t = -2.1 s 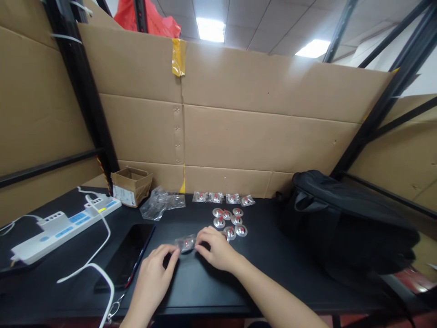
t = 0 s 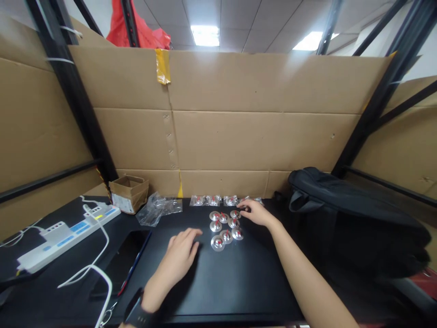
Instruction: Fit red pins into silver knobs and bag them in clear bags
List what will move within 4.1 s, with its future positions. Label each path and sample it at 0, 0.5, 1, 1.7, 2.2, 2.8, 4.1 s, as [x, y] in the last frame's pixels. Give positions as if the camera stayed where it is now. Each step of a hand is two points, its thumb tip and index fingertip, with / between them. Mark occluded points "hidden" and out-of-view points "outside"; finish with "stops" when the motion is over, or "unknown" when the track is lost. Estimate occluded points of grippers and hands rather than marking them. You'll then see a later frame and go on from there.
silver knob with red pin: [235, 214] [235, 213] [238, 210] [233, 204] [227, 208] [229, 210] [231, 211]
silver knob with red pin: [224, 218] [226, 214] [227, 210] [220, 210] [223, 211] [225, 211] [229, 211]
left hand: [196, 242]/[203, 236] [225, 215]/[225, 217] [223, 206]/[225, 208] [219, 205]/[220, 208] [224, 208]/[224, 210] [224, 212]/[226, 213] [174, 222]/[173, 218]
right hand: [242, 210]/[237, 206] [236, 213]/[233, 213] [241, 208]/[240, 210] [237, 204]/[236, 207] [230, 208]/[228, 201] [226, 216]/[228, 205] [228, 219]/[227, 205]

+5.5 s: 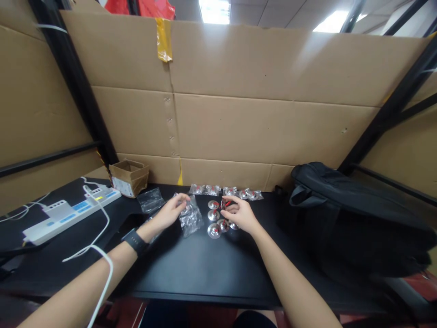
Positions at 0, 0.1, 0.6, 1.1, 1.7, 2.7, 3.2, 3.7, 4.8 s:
silver knob with red pin: [227, 204] [225, 205] [226, 223] [221, 251] [209, 252] [198, 243] [199, 260] [199, 257] [247, 192]
silver knob with red pin: [224, 204] [223, 205] [222, 223] [219, 253] [207, 254] [197, 245] [198, 262] [198, 259] hidden
small clear plastic bag: [190, 217] [192, 216] [206, 249] [201, 246] [197, 246] [198, 250] [199, 260] [197, 260] [247, 192]
left hand: [189, 205]/[190, 204] [189, 202]/[192, 200] [194, 270]/[206, 254] [201, 281]/[215, 264] [199, 283]/[212, 268] [191, 263]/[193, 261] [187, 266]/[190, 250] [189, 281]/[194, 265] [169, 244]/[171, 229]
right hand: [222, 213]/[222, 199] [222, 213]/[222, 199] [219, 234]/[216, 222] [221, 261]/[218, 254] [211, 257]/[211, 251] [211, 260]/[207, 256] [212, 260]/[211, 246] [213, 264]/[197, 251] [248, 191]/[248, 190]

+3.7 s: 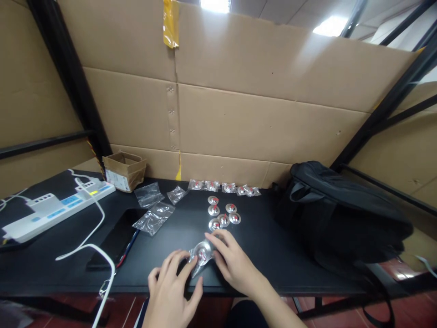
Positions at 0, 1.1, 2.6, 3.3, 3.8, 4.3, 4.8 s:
silver knob with red pin: [203, 251] [246, 189] stops
silver knob with red pin: [231, 209] [231, 209] [230, 197] [229, 198] [220, 208] [207, 231] [198, 244]
silver knob with red pin: [214, 210] [214, 210] [221, 198] [226, 199] [218, 211] [206, 234] [198, 246]
small clear plastic bag: [201, 254] [246, 189] stops
small clear plastic bag: [154, 219] [154, 219] [154, 219] [185, 217] [181, 215] [185, 224] [180, 228]
left hand: [194, 274]/[198, 259] [172, 239]/[173, 225] [216, 197]/[217, 200] [194, 199]/[197, 196] [164, 239]/[177, 226] [183, 252]/[193, 238] [181, 263]/[191, 244]
right hand: [218, 257]/[203, 245] [248, 187]/[247, 186] [231, 197]/[231, 199] [230, 197]/[228, 195] [222, 215]/[217, 202] [205, 240]/[200, 227] [202, 253]/[194, 241]

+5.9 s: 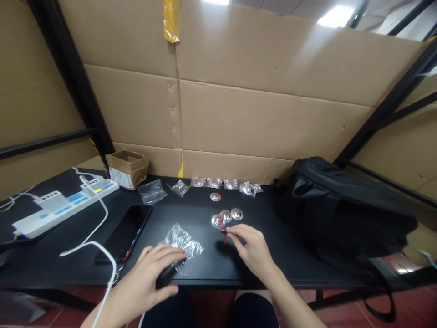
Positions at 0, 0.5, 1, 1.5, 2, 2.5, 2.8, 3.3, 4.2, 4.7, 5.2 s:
silver knob with red pin: [226, 231] [235, 231] [239, 232] [234, 232] [227, 233] [204, 236] [196, 239] [185, 221] [183, 234] [180, 240] [187, 237]
silver knob with red pin: [225, 232] [232, 231] [235, 232] [230, 233] [224, 234] [203, 238] [197, 241] [186, 224] [184, 236] [179, 242] [185, 239]
small clear plastic bag: [183, 244] [194, 230] [196, 223] [191, 238] [195, 227] [189, 228] [188, 226] [186, 227] [184, 233] [179, 242] [186, 237]
left hand: [175, 280]/[185, 257] [199, 229]/[208, 214] [202, 215]/[211, 210] [205, 224]/[215, 230] [199, 244]/[206, 232] [192, 264]/[203, 245] [192, 263]/[203, 245] [187, 262]/[200, 248] [176, 233]/[175, 223] [171, 243]/[177, 235] [176, 245]/[179, 240]
right hand: [231, 234]/[225, 232] [241, 235]/[235, 234] [244, 235]/[238, 234] [240, 235]/[235, 234] [232, 236]/[225, 234] [212, 240]/[209, 238] [206, 243]/[202, 246] [193, 230]/[195, 221] [197, 227]/[194, 215] [190, 246]/[178, 236] [194, 234]/[185, 230]

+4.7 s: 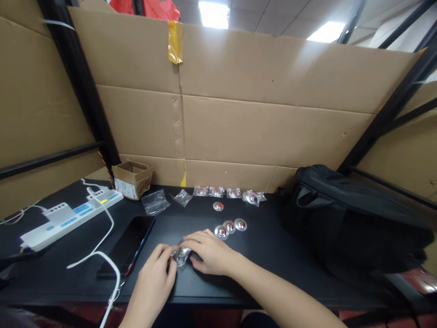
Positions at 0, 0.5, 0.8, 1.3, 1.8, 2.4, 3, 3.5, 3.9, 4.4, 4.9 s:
silver knob with red pin: [182, 253] [189, 250] [201, 239] [252, 195] [250, 199] stops
silver knob with red pin: [182, 255] [187, 252] [199, 241] hidden hidden hidden hidden hidden hidden hidden hidden
silver knob with red pin: [218, 207] [218, 207] [218, 207] [219, 207] [219, 207] [231, 205] [241, 200] [230, 205] [230, 207] [230, 207] [236, 208]
silver knob with red pin: [229, 227] [229, 227] [229, 227] [229, 227] [229, 227] [229, 227] [225, 210] [226, 205] [226, 205] [228, 208] [235, 210]
small clear plastic bag: [182, 255] [188, 250] [201, 238] [251, 195] [250, 199] stops
small clear plastic bag: [182, 198] [182, 198] [182, 198] [182, 198] [183, 197] [206, 207] hidden hidden hidden hidden [200, 204]
left hand: [174, 256]/[180, 248] [179, 259]/[182, 253] [193, 242]/[194, 243] [219, 207]/[222, 204] [195, 206]/[190, 201] [216, 215]/[218, 208] [225, 208]/[224, 212] [225, 203]/[225, 207] [226, 203]/[226, 207] [227, 207]/[228, 209] [204, 210]/[206, 201]
right hand: [192, 260]/[181, 249] [196, 247]/[188, 242] [202, 250]/[199, 234] [251, 196]/[252, 197] [225, 208]/[221, 201] [234, 203]/[233, 205] [245, 199]/[243, 201] [234, 202]/[233, 204] [233, 206]/[234, 209] [234, 205]/[230, 200] [233, 209]/[234, 199]

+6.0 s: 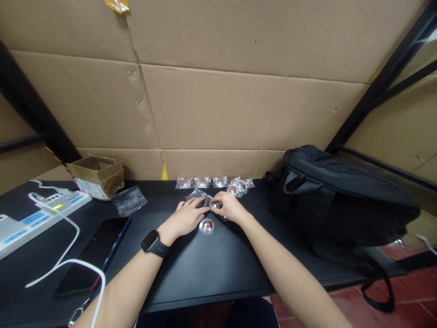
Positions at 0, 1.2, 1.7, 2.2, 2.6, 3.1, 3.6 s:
silver knob with red pin: [216, 204] [207, 203] [206, 201] [206, 201] [203, 201] [193, 191] [191, 194]
silver knob with red pin: [215, 206] [206, 205] [205, 203] [205, 203] [202, 203] [193, 193] [191, 196]
left hand: [203, 215]/[212, 209] [195, 211]/[203, 205] [195, 212]/[207, 210] [194, 213]/[206, 211] [193, 213]/[207, 212] [184, 208]/[199, 207] [177, 203]/[189, 197]
right hand: [212, 209]/[211, 204] [212, 210]/[207, 207] [211, 207]/[210, 205] [211, 206]/[209, 207] [207, 202]/[206, 200] [197, 198]/[201, 189] [203, 200]/[197, 194]

